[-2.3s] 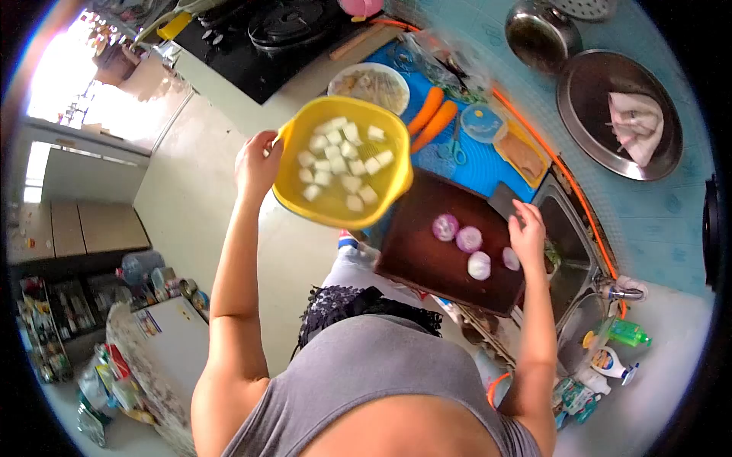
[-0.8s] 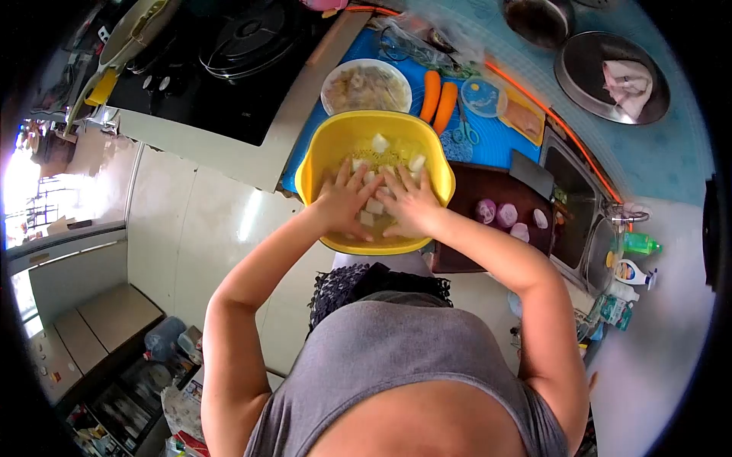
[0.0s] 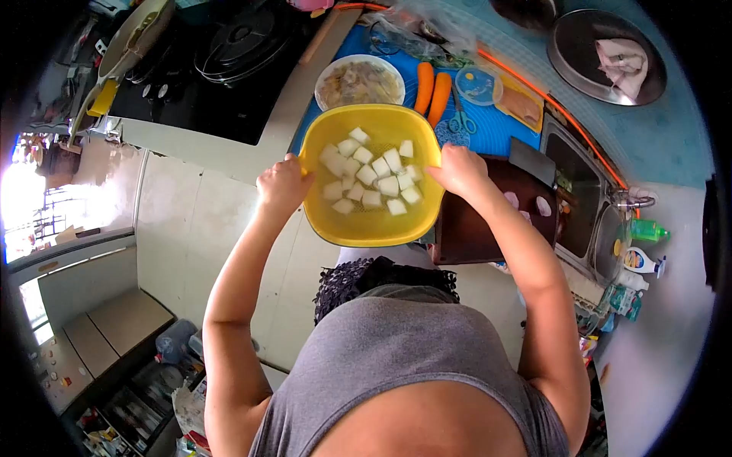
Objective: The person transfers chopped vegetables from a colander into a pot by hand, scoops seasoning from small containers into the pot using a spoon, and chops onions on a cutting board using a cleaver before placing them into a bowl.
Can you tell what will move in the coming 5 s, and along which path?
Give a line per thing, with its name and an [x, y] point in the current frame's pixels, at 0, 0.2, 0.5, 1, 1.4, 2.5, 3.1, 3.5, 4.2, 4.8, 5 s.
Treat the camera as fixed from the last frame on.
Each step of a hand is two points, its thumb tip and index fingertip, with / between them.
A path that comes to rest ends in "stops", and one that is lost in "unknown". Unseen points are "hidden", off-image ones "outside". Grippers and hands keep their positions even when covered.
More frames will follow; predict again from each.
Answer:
yellow colander: [371, 175] [373, 174] [374, 171] [381, 177] [389, 178] [661, 257] [663, 267] [657, 260] [658, 233] [157, 245] [126, 252]
dark blue plastic basin: hidden hidden hidden hidden [398, 98] [596, 192] [635, 174] [648, 191] [609, 172] [169, 303] [141, 304]
white vegetable chunks: [369, 174] [371, 171] [374, 166] [382, 173] [389, 179] [661, 256] [655, 262] [648, 253] [642, 223] [164, 258] [133, 266]
left hand: [313, 175]/[290, 170] [307, 171]/[287, 166] [299, 159]/[291, 159] [323, 206]/[335, 201] [322, 195]/[332, 183] [579, 191]/[571, 176] [653, 146]/[640, 137] [663, 172]/[670, 147] [590, 193]/[586, 171] [177, 310]/[170, 286] [143, 306]/[139, 288]
right hand: [432, 171]/[447, 158] [435, 164]/[445, 163] [440, 158]/[444, 163] [448, 159]/[444, 160] [446, 163]/[444, 164] [680, 276]/[677, 269] [678, 286]/[675, 280] [674, 285]/[671, 280] [681, 272]/[679, 263] [161, 253]/[148, 210] [135, 249]/[141, 213]

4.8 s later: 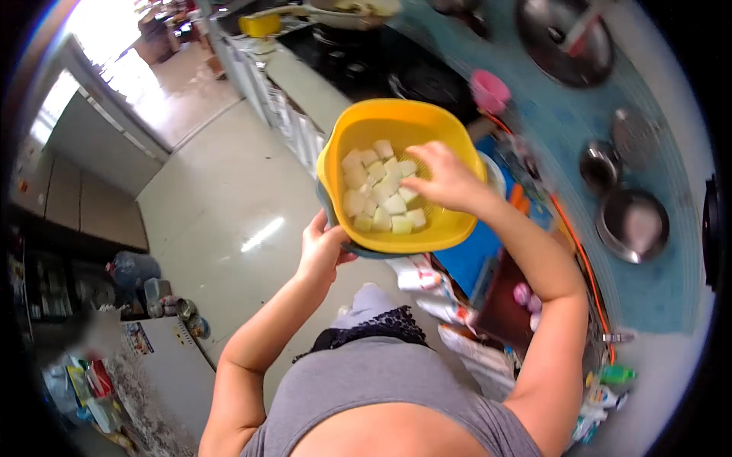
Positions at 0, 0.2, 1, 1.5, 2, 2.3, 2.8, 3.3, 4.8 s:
yellow colander: [400, 176] [301, 153] [208, 82] [214, 51] [219, 43] [218, 39] [220, 33] stops
dark blue plastic basin: [334, 223] [256, 204] [181, 104] [184, 67] [189, 57] [192, 51] [197, 42] hidden hidden
white vegetable chunks: [381, 189] [288, 168] [203, 94] [216, 53] [221, 41] stops
left hand: [347, 234]/[347, 212] [264, 206]/[263, 190] [186, 101]/[187, 102] [188, 64]/[192, 63] [193, 51]/[197, 52] [193, 47]/[198, 48] [198, 42]/[203, 41] stops
right hand: [406, 184]/[411, 150] [283, 159]/[301, 140] [189, 101]/[199, 101] [204, 58]/[206, 53] [250, 11]/[250, 7] [262, 15]/[261, 12] [210, 43]/[216, 38] [230, 19]/[233, 17] [226, 31]/[226, 29]

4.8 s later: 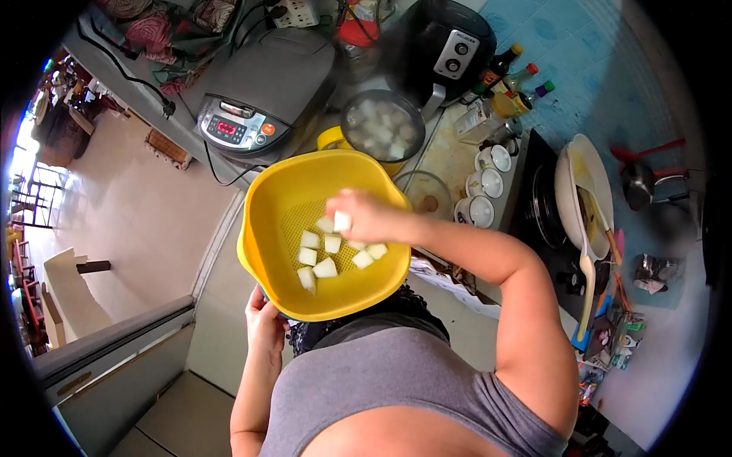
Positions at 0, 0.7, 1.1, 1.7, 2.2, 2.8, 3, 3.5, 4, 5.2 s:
yellow colander: [325, 234] [328, 239] [341, 243] [333, 248] [340, 246] [332, 249] [330, 248] [333, 235] [339, 242] [311, 239]
white vegetable chunks: [335, 249] [327, 260] [348, 258] [351, 263] [345, 264] [365, 263] [364, 263] [371, 260] [374, 153] [383, 129]
left hand: [283, 295]/[275, 275] [287, 296]/[282, 278] [295, 296]/[288, 276] [287, 303]/[280, 283] [293, 299]/[288, 279] [288, 303]/[281, 284] [286, 303]/[279, 282] [288, 299]/[283, 276] [289, 299]/[285, 280] [256, 295]/[252, 280]
right hand: [342, 229]/[335, 220] [343, 261]/[317, 226] [339, 263]/[318, 253] [381, 141]/[367, 129] [353, 272]/[336, 255] [378, 136]/[377, 116] [379, 136]/[379, 118] [379, 259]/[358, 251] [383, 167]/[375, 152] [503, 177]/[502, 177]

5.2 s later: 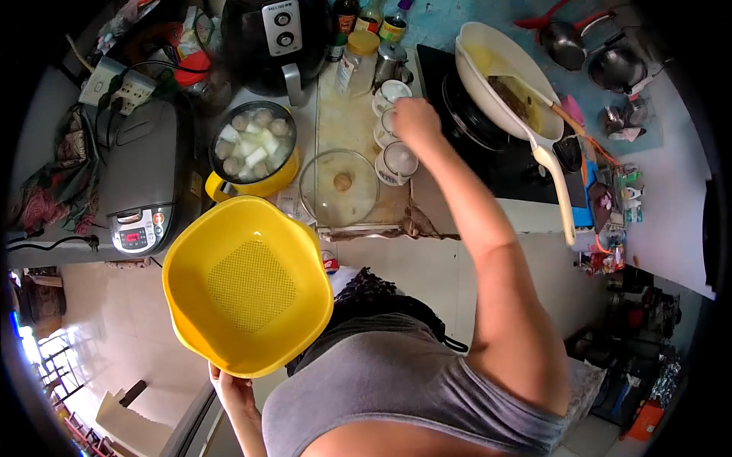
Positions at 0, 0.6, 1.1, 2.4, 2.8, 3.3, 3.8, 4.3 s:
yellow colander: [247, 286] [255, 274] [257, 270] [257, 273] [254, 274] [252, 277] [234, 298] [210, 313]
white ceramic jar lid: [393, 119] [459, 146] stops
small white spoon: hidden hidden hidden [403, 131] [403, 128] [410, 126] [422, 112] [432, 108]
left hand: [230, 359]/[222, 349] [231, 349]/[223, 338] [232, 346]/[226, 334] [236, 347]/[228, 336] [236, 351]/[227, 338] [232, 353]/[225, 341] [230, 367]/[224, 356] [230, 356]/[227, 350]
right hand: [399, 114]/[399, 114] [470, 141]/[476, 144] [395, 138]/[398, 135] [414, 132]/[413, 133] [414, 130]/[410, 129] [423, 126]/[420, 128] [435, 116]/[434, 115] [443, 119]/[444, 115]

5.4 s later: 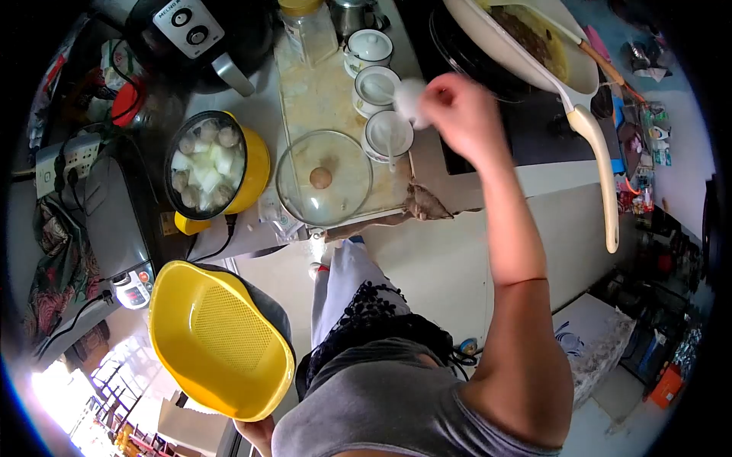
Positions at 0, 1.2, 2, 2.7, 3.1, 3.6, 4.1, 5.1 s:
yellow colander: [222, 340] [217, 335] [216, 339] [208, 335] [205, 333] [215, 325] [218, 321] [217, 318]
dark blue plastic basin: [270, 314] [264, 305] [260, 305] [256, 306] [253, 304] hidden hidden hidden
white ceramic jar lid: [412, 102] [464, 98] [373, 85] stops
white ceramic jar lid: [388, 134] [388, 134] [388, 134] [409, 109] [476, 114] stops
left hand: [232, 406]/[232, 391] [237, 398]/[237, 387] [237, 403]/[237, 391] [227, 398]/[228, 386] [226, 396]/[226, 386] [227, 389]/[226, 381] [226, 387]/[223, 378] [223, 385]/[219, 374]
right hand: [426, 100]/[431, 92] [404, 128]/[410, 125] [375, 81]/[379, 78] [420, 110]/[427, 109] [422, 132]/[438, 125] [399, 161]/[406, 157] [402, 162]/[404, 163] [413, 176]/[406, 180]

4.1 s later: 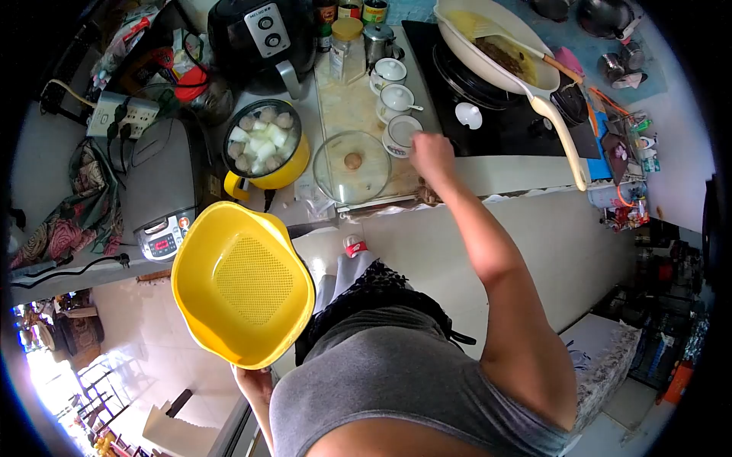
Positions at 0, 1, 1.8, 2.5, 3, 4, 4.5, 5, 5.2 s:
yellow colander: [242, 284] [244, 278] [241, 302] [238, 320] [237, 316] [242, 307] [245, 297] [247, 292] [244, 289]
small white spoon: [409, 138] [414, 149] [299, 115] [259, 100] [267, 107] [351, 92] [405, 136] [415, 142] [412, 139]
left hand: [239, 352]/[237, 345] [237, 347]/[234, 339] [245, 367]/[239, 359] [253, 382]/[246, 376] [252, 379]/[245, 372] [253, 373]/[245, 364] [247, 364]/[238, 354] [247, 361]/[238, 351] [244, 359]/[237, 350]
right hand: [416, 145]/[418, 147] [423, 160]/[419, 163] [331, 125]/[330, 132] [289, 99]/[289, 103] [299, 104]/[299, 111] [386, 105]/[384, 110] [410, 134]/[411, 136] [430, 157]/[428, 157] [433, 158]/[429, 158]

